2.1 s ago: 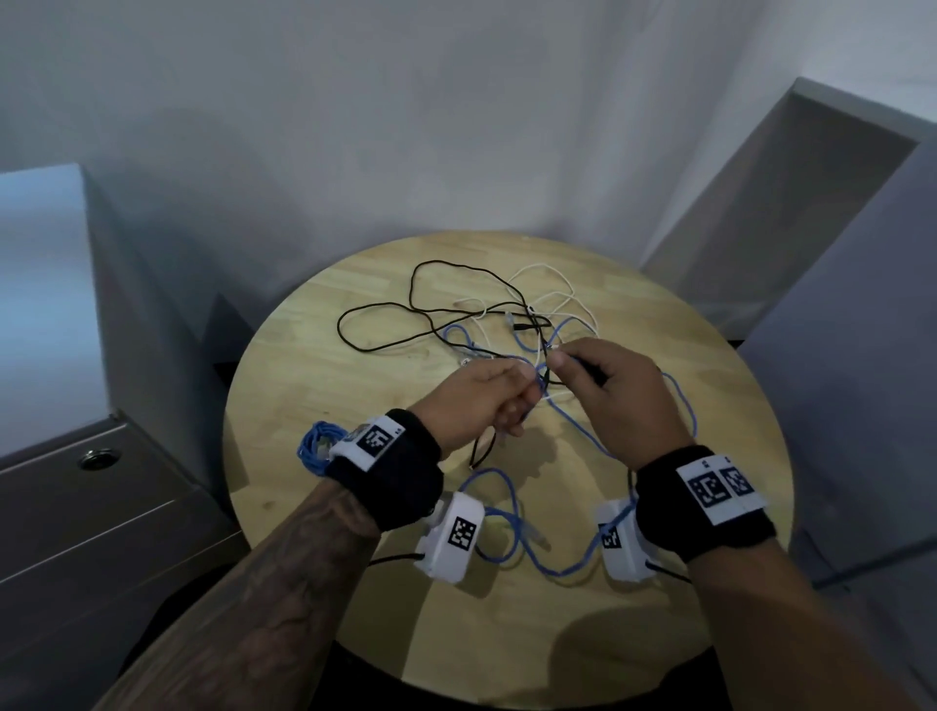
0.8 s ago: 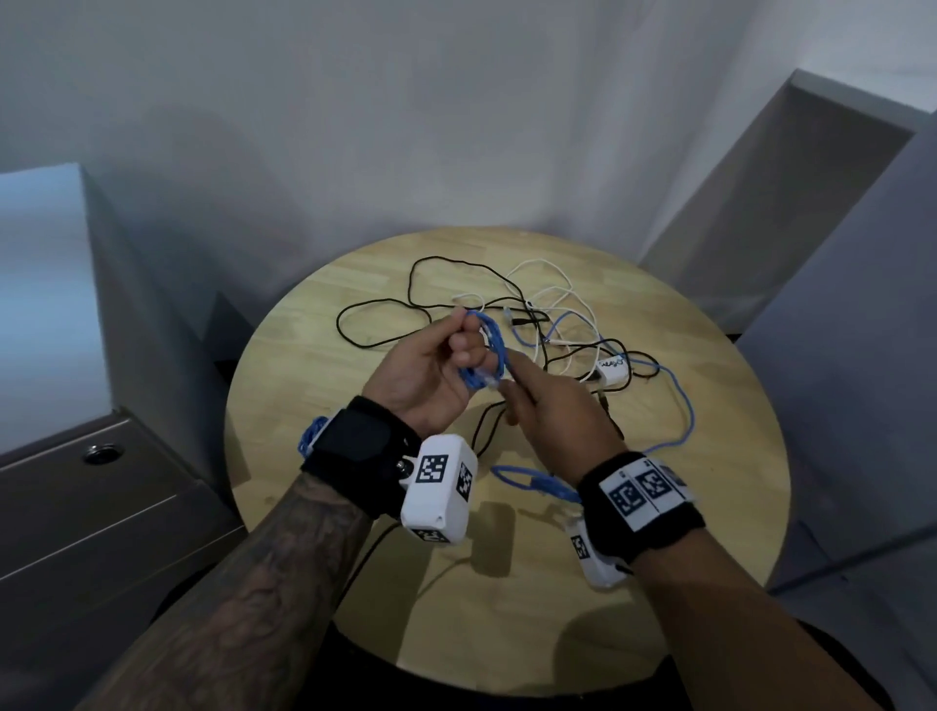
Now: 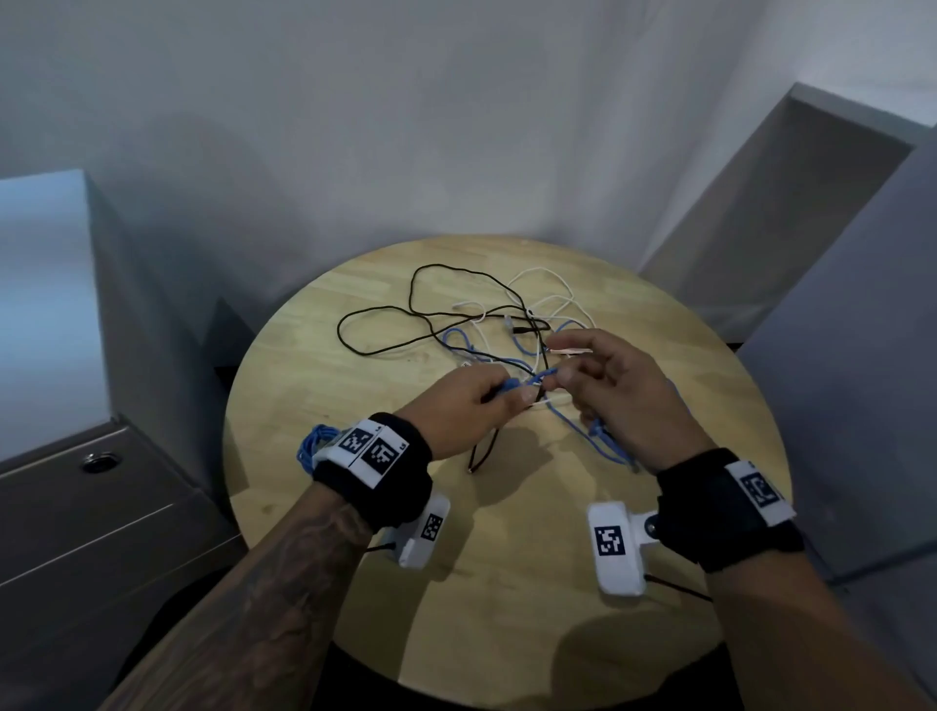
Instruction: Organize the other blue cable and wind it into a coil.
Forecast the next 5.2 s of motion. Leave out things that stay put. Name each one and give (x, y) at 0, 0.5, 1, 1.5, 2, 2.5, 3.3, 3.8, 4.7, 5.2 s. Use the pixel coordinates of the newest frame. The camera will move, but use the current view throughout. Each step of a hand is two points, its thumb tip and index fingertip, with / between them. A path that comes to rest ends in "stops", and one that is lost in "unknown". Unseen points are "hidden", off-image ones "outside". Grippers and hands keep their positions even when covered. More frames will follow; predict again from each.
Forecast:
blue network cable: (521, 383) (488, 367) (449, 351) (442, 349) (438, 353) (515, 392) (475, 363) (502, 371) (510, 385) (505, 400)
left hand: (531, 381)/(507, 412) (470, 339)/(494, 338) (418, 313)/(440, 319) (412, 311)/(420, 331) (408, 314)/(418, 334) (504, 341)/(506, 378) (471, 341)/(485, 350) (497, 343)/(498, 377) (505, 334)/(519, 376) (506, 348)/(505, 375)
right hand: (560, 375)/(547, 350) (502, 416)/(496, 423) (527, 388)/(515, 391) (578, 355)/(580, 343) (570, 372)/(571, 357) (537, 364)/(535, 339) (509, 431)/(487, 426) (575, 363)/(592, 372) (516, 385)/(521, 402) (567, 343)/(567, 364)

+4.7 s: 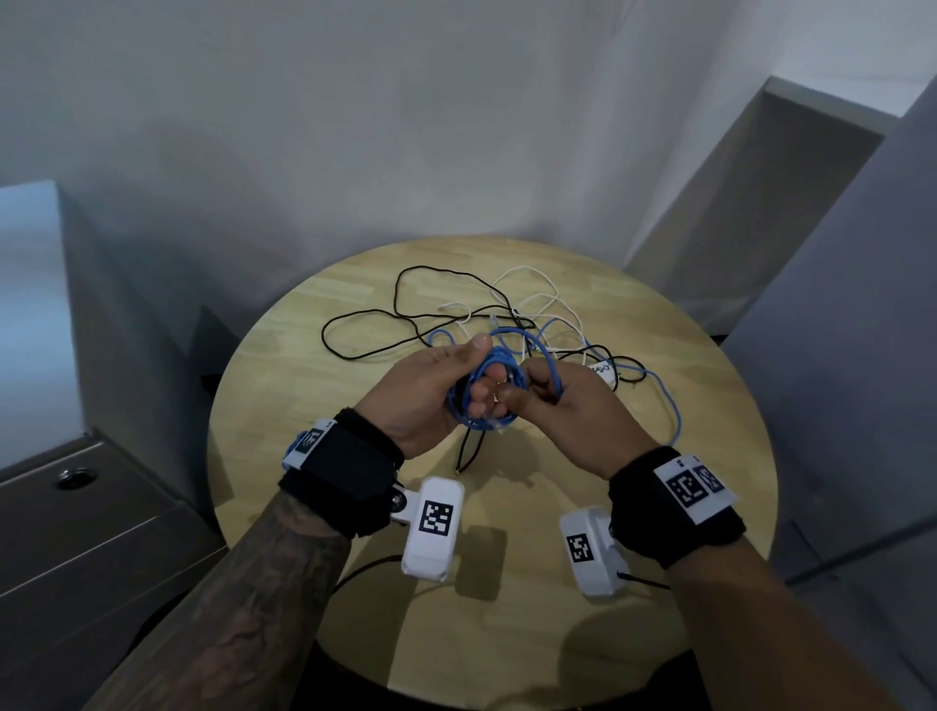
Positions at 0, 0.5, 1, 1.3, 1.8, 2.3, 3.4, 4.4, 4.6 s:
blue network cable: (492, 386) (488, 400) (488, 381) (481, 378) (497, 386) (517, 395) (514, 424) (497, 400) (504, 406)
left hand: (484, 335)/(500, 376) (487, 348)/(487, 375) (467, 338)/(475, 355) (456, 329)/(464, 352) (476, 349)/(477, 367) (501, 350)/(507, 389) (537, 389)/(501, 400) (492, 362)/(514, 374) (498, 362)/(523, 372)
right hand: (497, 385)/(504, 401) (548, 341)/(548, 362) (550, 364)/(534, 368) (553, 361)/(535, 342) (517, 366)/(508, 349) (538, 342)/(535, 332) (610, 304)/(604, 301) (531, 368)/(529, 352) (519, 371)/(510, 362)

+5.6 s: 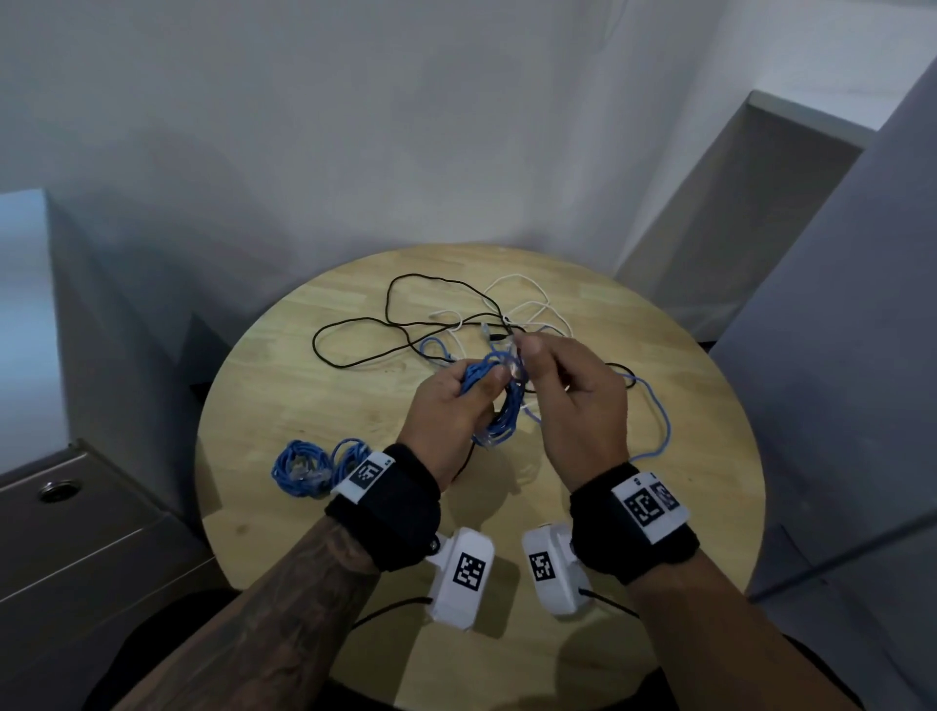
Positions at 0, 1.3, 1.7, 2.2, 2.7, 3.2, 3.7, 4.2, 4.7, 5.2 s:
blue network cable: (498, 394) (489, 412) (482, 412) (432, 449) (430, 414) (344, 395) (349, 402) (359, 420) stops
blue network cable: (663, 418) (663, 418) (663, 418) (663, 418) (663, 418) (550, 420) (597, 275) (567, 246) (458, 254) (513, 251)
left hand: (500, 368)/(509, 381) (486, 379)/(504, 378) (476, 373)/(483, 363) (442, 369)/(458, 374) (422, 345)/(429, 346) (327, 379)/(317, 392) (503, 318)/(487, 275) (557, 338)/(568, 341) (504, 286)/(520, 285) (480, 283)/(501, 301)
right hand: (531, 344)/(519, 334) (508, 371)/(495, 375) (497, 386)/(493, 385) (456, 423)/(454, 407) (490, 358)/(484, 362) (564, 441)/(563, 428) (627, 262)/(616, 267) (633, 203)/(618, 203) (536, 357)/(542, 344) (655, 243)/(648, 277)

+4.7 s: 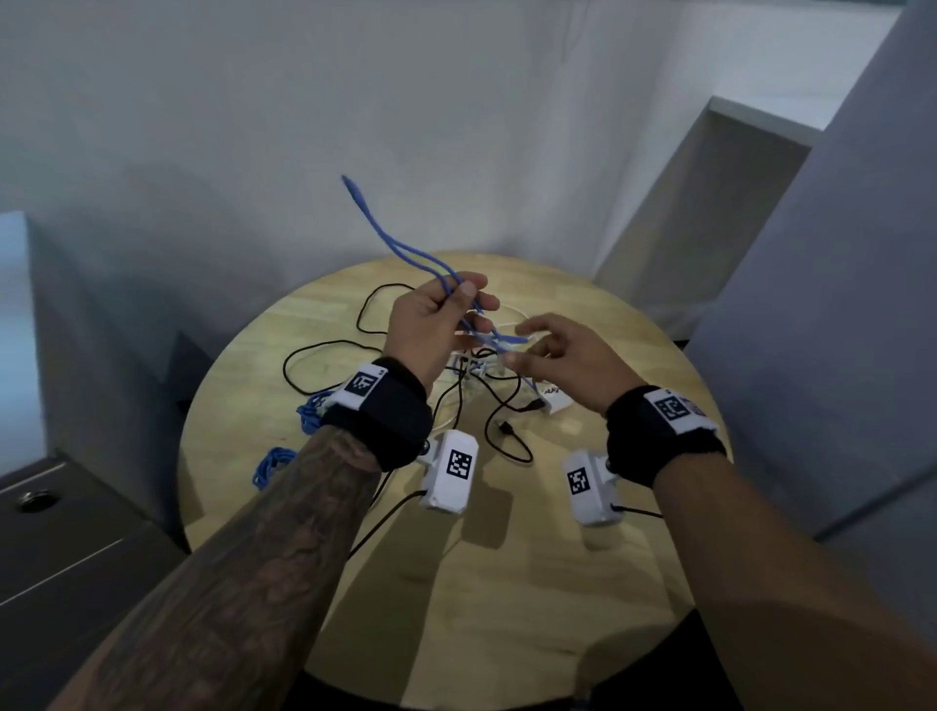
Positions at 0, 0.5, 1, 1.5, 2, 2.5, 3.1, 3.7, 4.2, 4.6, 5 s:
blue network cable: (419, 259) (471, 255) (450, 249) (427, 227) (494, 113) (518, 168) (498, 96) (629, 238) (622, 314) (497, 252) (645, 163)
thin white cable: (495, 352) (495, 352) (495, 352) (495, 352) (495, 352) (495, 352) (495, 352) (517, 356) (540, 370) (521, 375) (520, 363)
left hand: (469, 289)/(484, 288) (446, 287)/(467, 303) (473, 276)/(501, 284) (453, 262)/(477, 278) (462, 262)/(487, 276) (555, 345)/(563, 356) (472, 223)/(491, 218) (533, 394)/(536, 393) (508, 341)/(528, 340) (509, 326)/(527, 325) (515, 382)/(526, 388)
right hand: (503, 356)/(510, 344) (606, 242)/(600, 275) (533, 314)/(538, 336) (533, 328)/(538, 332) (577, 275)/(579, 287) (632, 248)/(642, 284) (496, 326)/(496, 358) (675, 175)/(657, 230) (600, 245)/(587, 275) (538, 309)/(545, 307) (621, 200)/(625, 221)

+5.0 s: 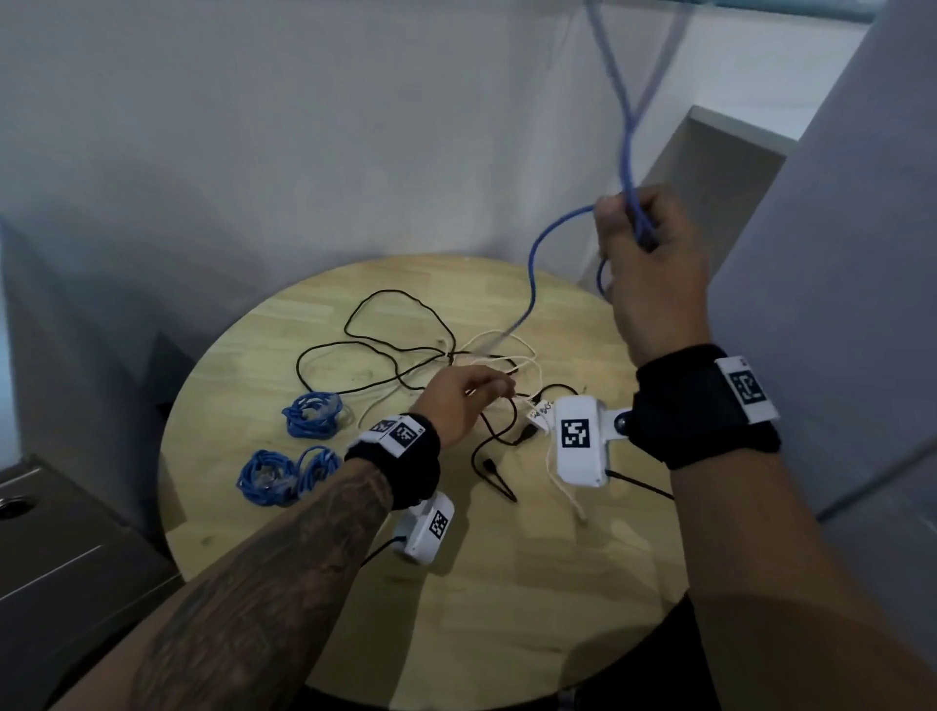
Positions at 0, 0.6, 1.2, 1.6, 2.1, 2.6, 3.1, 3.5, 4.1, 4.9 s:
blue network cable: (628, 169) (569, 237) (503, 356) (522, 387) (480, 367) (425, 404) (452, 354) (407, 394) (427, 360) (450, 382)
thin white cable: (507, 364) (482, 422) stops
left hand: (502, 383)/(513, 389) (480, 362)/(481, 373) (464, 381)/(459, 417) (422, 356)/(436, 347) (452, 388)/(473, 401) (396, 345)/(412, 340) (433, 362)/(454, 367) (381, 339)/(398, 339) (406, 334)/(427, 333) (442, 364)/(468, 385)
right hand: (605, 205)/(609, 224) (589, 301)/(595, 326) (517, 324)/(513, 340) (456, 437)/(455, 463) (473, 356)/(472, 365) (432, 425)/(428, 437) (479, 357)/(464, 351) (425, 426)/(442, 449) (468, 383)/(453, 379) (473, 350)/(470, 354)

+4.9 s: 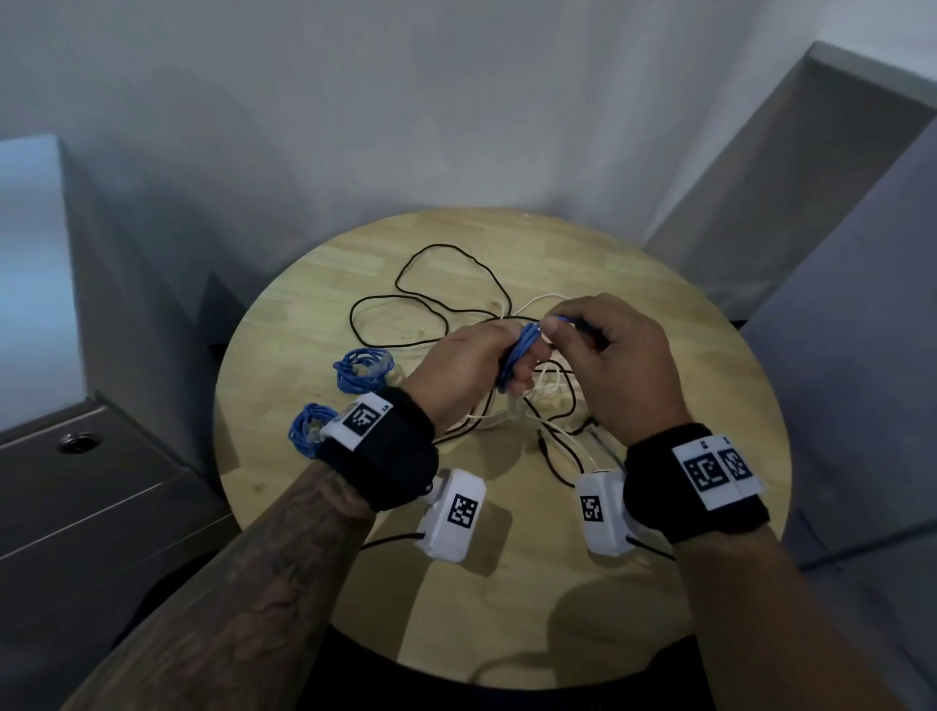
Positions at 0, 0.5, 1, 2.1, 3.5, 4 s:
blue network cable: (520, 352) (459, 320) (550, 345) (521, 356) (533, 359) (532, 376)
left hand: (512, 332)/(540, 357) (431, 283)/(455, 279) (525, 342)/(528, 375) (496, 320)/(510, 346) (547, 351)/(545, 333) (546, 370)/(539, 360)
right hand: (550, 319)/(545, 323) (502, 374)/(510, 407) (548, 345)/(548, 350) (553, 358)/(550, 371) (547, 330)/(546, 322) (556, 345)/(543, 340)

